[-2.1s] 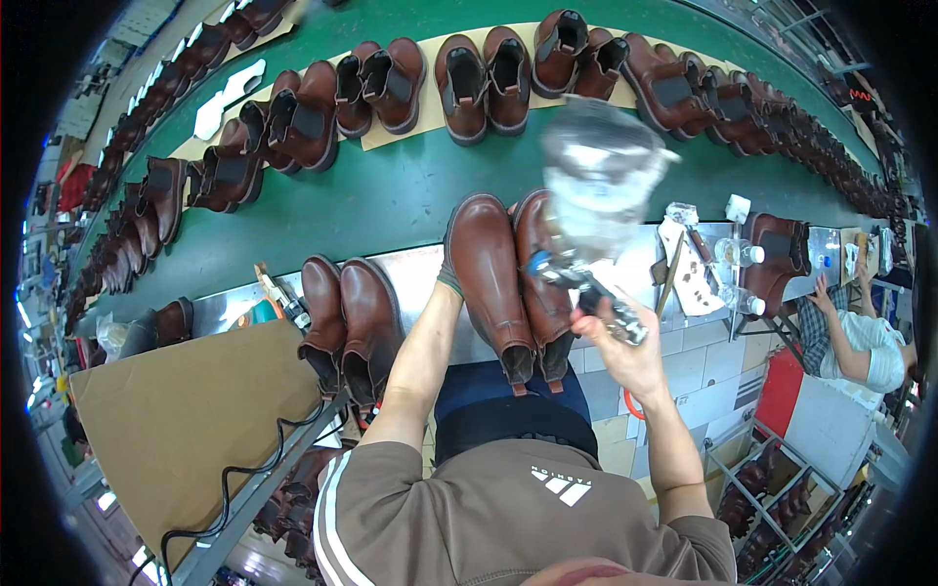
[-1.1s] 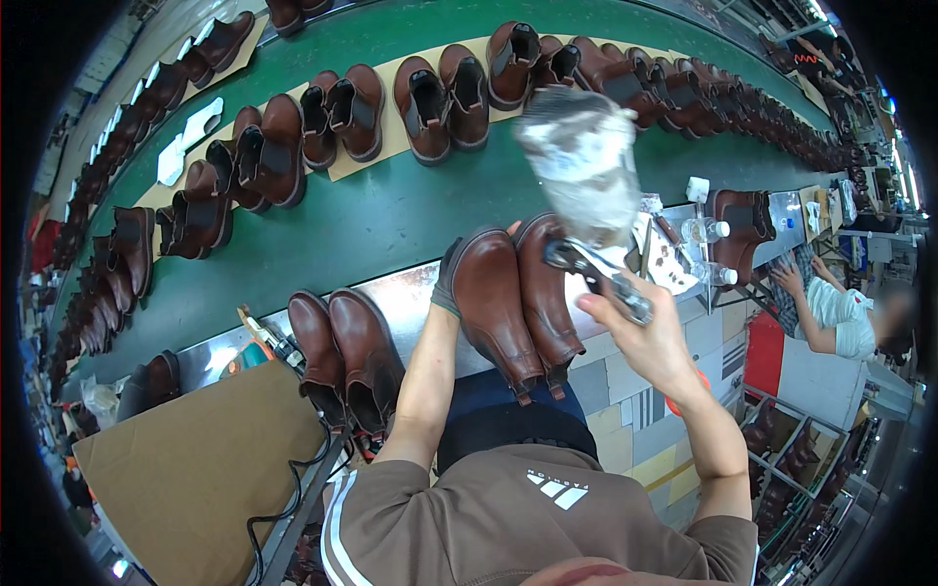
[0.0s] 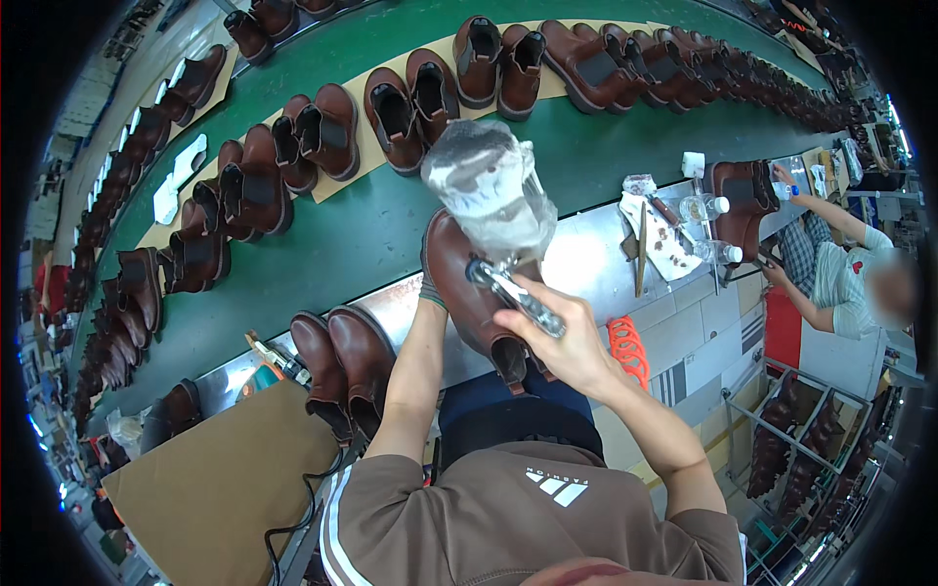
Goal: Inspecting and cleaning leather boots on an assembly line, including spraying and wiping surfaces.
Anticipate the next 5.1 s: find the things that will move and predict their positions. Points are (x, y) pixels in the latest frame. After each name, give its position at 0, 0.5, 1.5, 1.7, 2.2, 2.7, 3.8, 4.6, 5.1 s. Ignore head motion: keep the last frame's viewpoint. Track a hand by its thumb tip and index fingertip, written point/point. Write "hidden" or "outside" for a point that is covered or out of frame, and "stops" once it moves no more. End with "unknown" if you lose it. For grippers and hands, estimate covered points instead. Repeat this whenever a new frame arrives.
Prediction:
brown leather boot: (469, 297) (472, 295) (465, 304) (467, 306) (461, 292) (458, 299) (485, 301) (465, 273) (465, 270)
brown leather boot: (531, 281) (526, 302) (521, 292) (524, 294) (518, 283) (512, 286) (527, 274) (517, 249) (519, 248)
spray gun with wrapped cup: (506, 249) (518, 224) (628, 236) (575, 209) (605, 226) (623, 229) (582, 226) (651, 238) (662, 301)
left hand: (458, 230)/(468, 210) (467, 237)/(479, 218) (450, 239)/(470, 229) (451, 238)/(473, 228) (447, 222)/(468, 212) (441, 229)/(461, 220) (462, 329)/(474, 314) (459, 302)/(492, 254) (458, 299)/(492, 253)
right hand: (507, 327)/(516, 289) (514, 288)/(521, 267) (615, 301)/(628, 296) (574, 280)/(584, 270) (589, 283)/(609, 297) (595, 274)/(608, 285) (559, 286)/(550, 279) (631, 306)/(632, 283) (658, 369)/(667, 327)

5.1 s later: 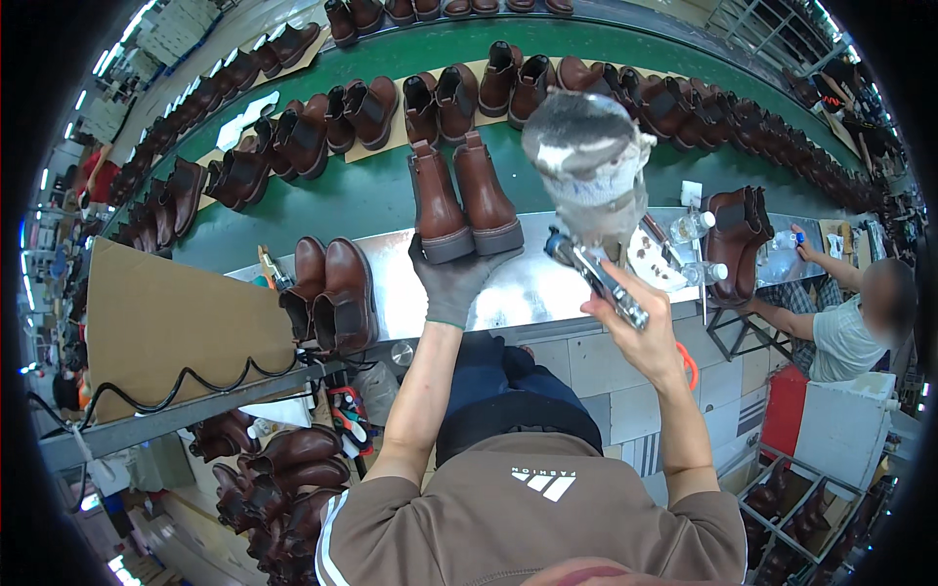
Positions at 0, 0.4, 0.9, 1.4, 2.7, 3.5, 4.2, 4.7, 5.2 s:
brown leather boot: (438, 205) (442, 204) (442, 211) (441, 208) (425, 252) (470, 247) (471, 239) (468, 254) (476, 238)
brown leather boot: (487, 198) (486, 200) (483, 223) (487, 202) (468, 301) (427, 269) (422, 264) (416, 274) (410, 267)
spray gun with wrapped cup: (594, 234) (568, 243) (513, 230) (535, 211) (584, 231) (584, 231) (547, 214) (555, 234) (562, 220)
left hand: (425, 225)/(465, 200) (423, 225)/(467, 195) (414, 234)/(452, 200) (421, 229)/(465, 198) (398, 266)/(433, 257) (469, 278)/(479, 246) (450, 269)/(459, 252) (402, 272)/(411, 263) (429, 226)/(450, 207)
right hand: (588, 309)/(598, 261) (573, 318)/(579, 267) (533, 308)/(533, 261) (532, 290)/(540, 241) (466, 277)/(452, 271) (604, 285)/(618, 267) (531, 280)/(536, 264) (549, 282)/(556, 280) (634, 267)/(637, 260)

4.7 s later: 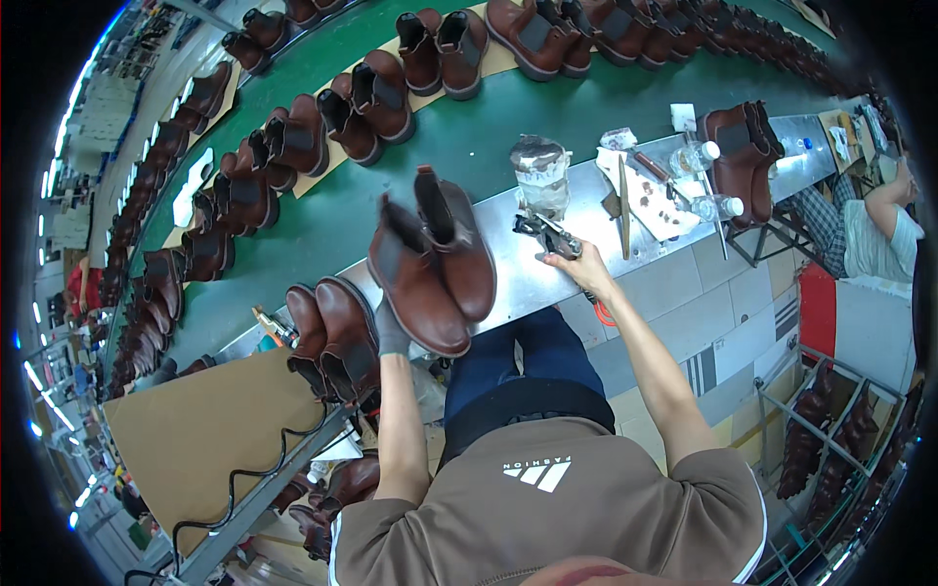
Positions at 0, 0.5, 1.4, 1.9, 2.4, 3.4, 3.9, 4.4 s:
brown leather boot: (459, 246) (458, 246) (459, 246) (494, 308) (506, 314) stops
brown leather boot: (413, 281) (394, 292) stops
stained white cloth: (652, 201) (647, 197) (694, 267) (663, 242) (697, 209) (559, 266) (565, 263) (557, 263)
left hand: (397, 287)/(404, 274) (403, 250)/(418, 222) (390, 209)/(397, 190) (439, 253)/(455, 235) (456, 251)/(465, 244) (482, 238)/(482, 240) stops
right hand: (551, 258)/(559, 252) (638, 214)/(640, 205) (714, 209)/(717, 195) (677, 200)/(682, 172) (701, 145)/(695, 138) (517, 259)/(510, 244) stops

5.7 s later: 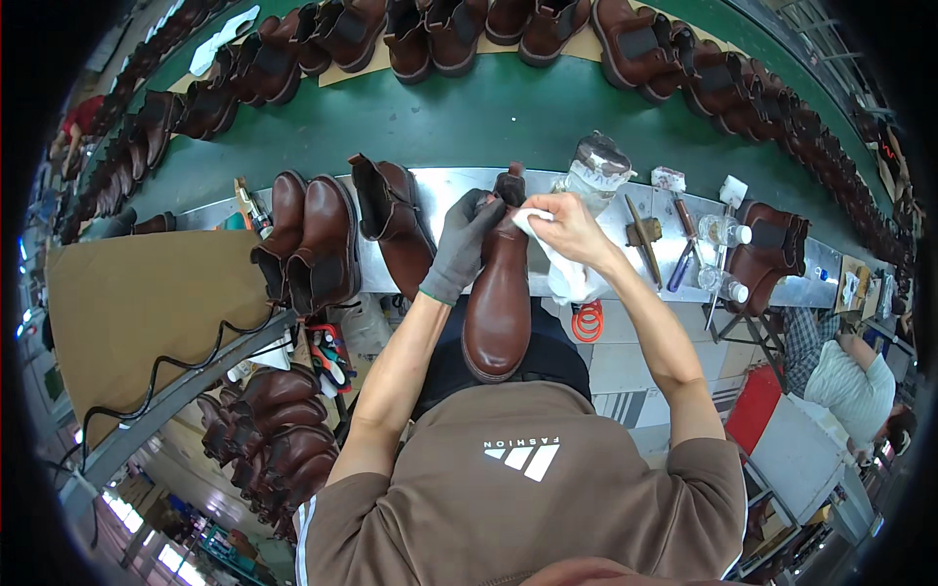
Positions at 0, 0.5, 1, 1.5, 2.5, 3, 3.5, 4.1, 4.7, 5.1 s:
brown leather boot: (498, 290) (502, 289) (504, 288) (500, 290) (501, 288) (509, 287) (507, 287) (518, 294) stops
stained white cloth: (563, 267) (566, 272) (563, 271) (557, 270) (562, 273) (568, 282) (698, 280) (696, 275) (577, 278) (591, 276)
left hand: (498, 205)/(501, 207) (475, 212)/(472, 213) (475, 211)/(477, 209) (471, 217)/(469, 208) (479, 216)/(475, 212) (485, 213)/(485, 211) (487, 212)/(498, 207) (495, 218)/(509, 208) (511, 217)/(516, 216) (519, 216)/(523, 220)
right hand: (534, 234)/(525, 221) (527, 222)/(515, 220) (519, 225)/(512, 220) (510, 226)/(506, 222) (515, 223)/(511, 222) (532, 223)/(520, 219) (737, 239)/(734, 225) (742, 233)/(735, 224) (540, 247)/(537, 217) (550, 252)/(540, 223)

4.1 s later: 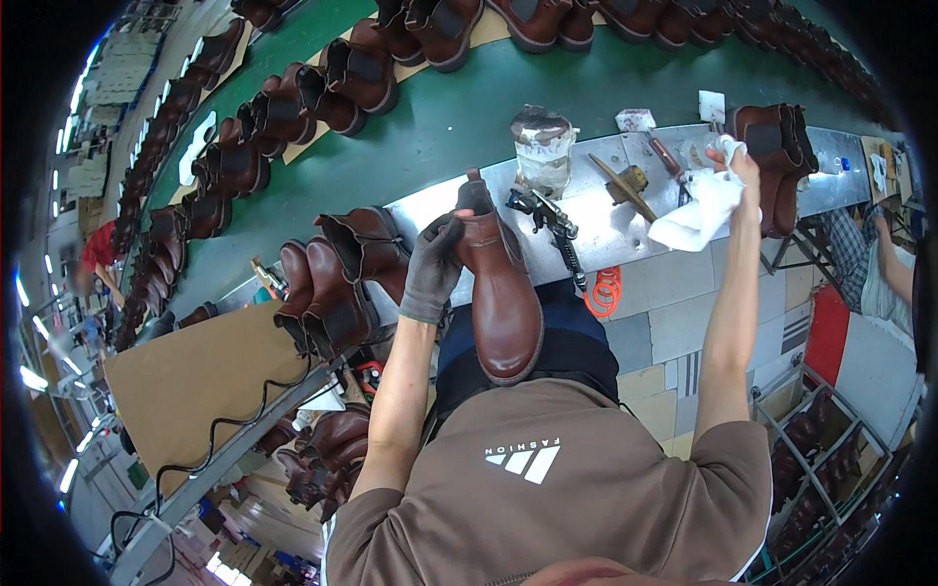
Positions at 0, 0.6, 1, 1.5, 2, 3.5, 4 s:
stained white cloth: (699, 208) (546, 258) (558, 251) (556, 249) (560, 313) (550, 322) (560, 315)
left hand: (453, 227)/(466, 212) (466, 221)/(473, 217) (474, 217)/(483, 219) (479, 216)/(489, 219) (479, 221)/(486, 220) (484, 226)/(488, 228) (471, 227)/(477, 224)
right hand: (730, 145)/(721, 138) (501, 239)/(486, 212) (509, 241)/(493, 216) (512, 240)/(502, 217) (511, 236)/(511, 262) (515, 238)/(511, 260) (524, 240)/(520, 251)

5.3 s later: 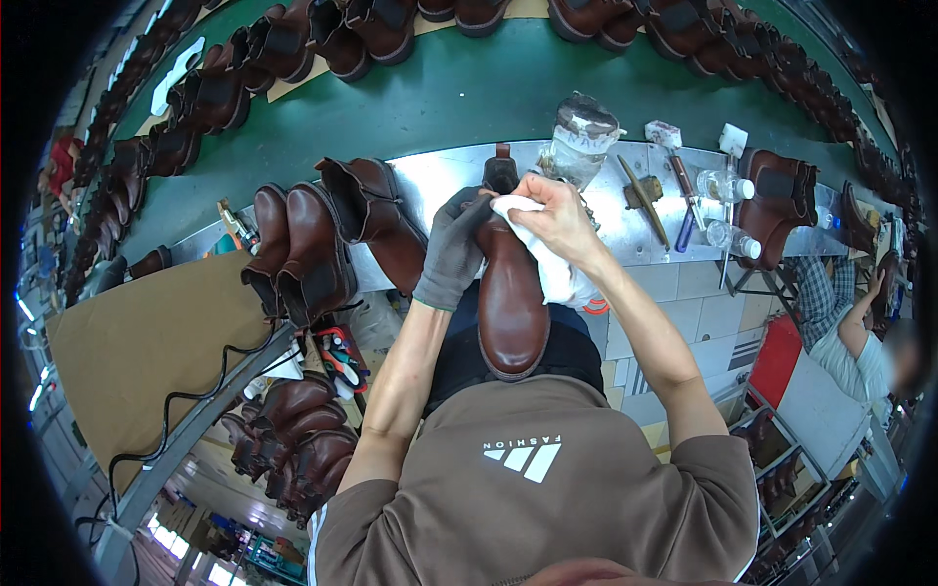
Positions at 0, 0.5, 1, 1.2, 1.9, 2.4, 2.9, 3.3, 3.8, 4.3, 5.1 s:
stained white cloth: (554, 267) (556, 271) (548, 261) (555, 263) (562, 270) (546, 267) (545, 266) (549, 266) (528, 252) (525, 249) (535, 261)
left hand: (483, 201)/(493, 194) (482, 200)/(492, 193) (474, 202)/(485, 195) (469, 202)/(479, 195) (476, 198)/(493, 194) (469, 200)/(485, 192) (470, 199)/(485, 194) (461, 202)/(476, 197) (446, 200)/(459, 195) (435, 201)/(448, 194) (446, 198)/(468, 188)
right hand: (514, 213)/(517, 208) (517, 213)/(507, 206) (512, 205)/(504, 196) (511, 197)/(499, 203) (514, 208)/(514, 204) (514, 211)/(512, 204) (512, 194)/(514, 193) (508, 209)/(498, 188) (497, 191)/(493, 175) (493, 180)/(492, 166) (482, 220)/(466, 204)

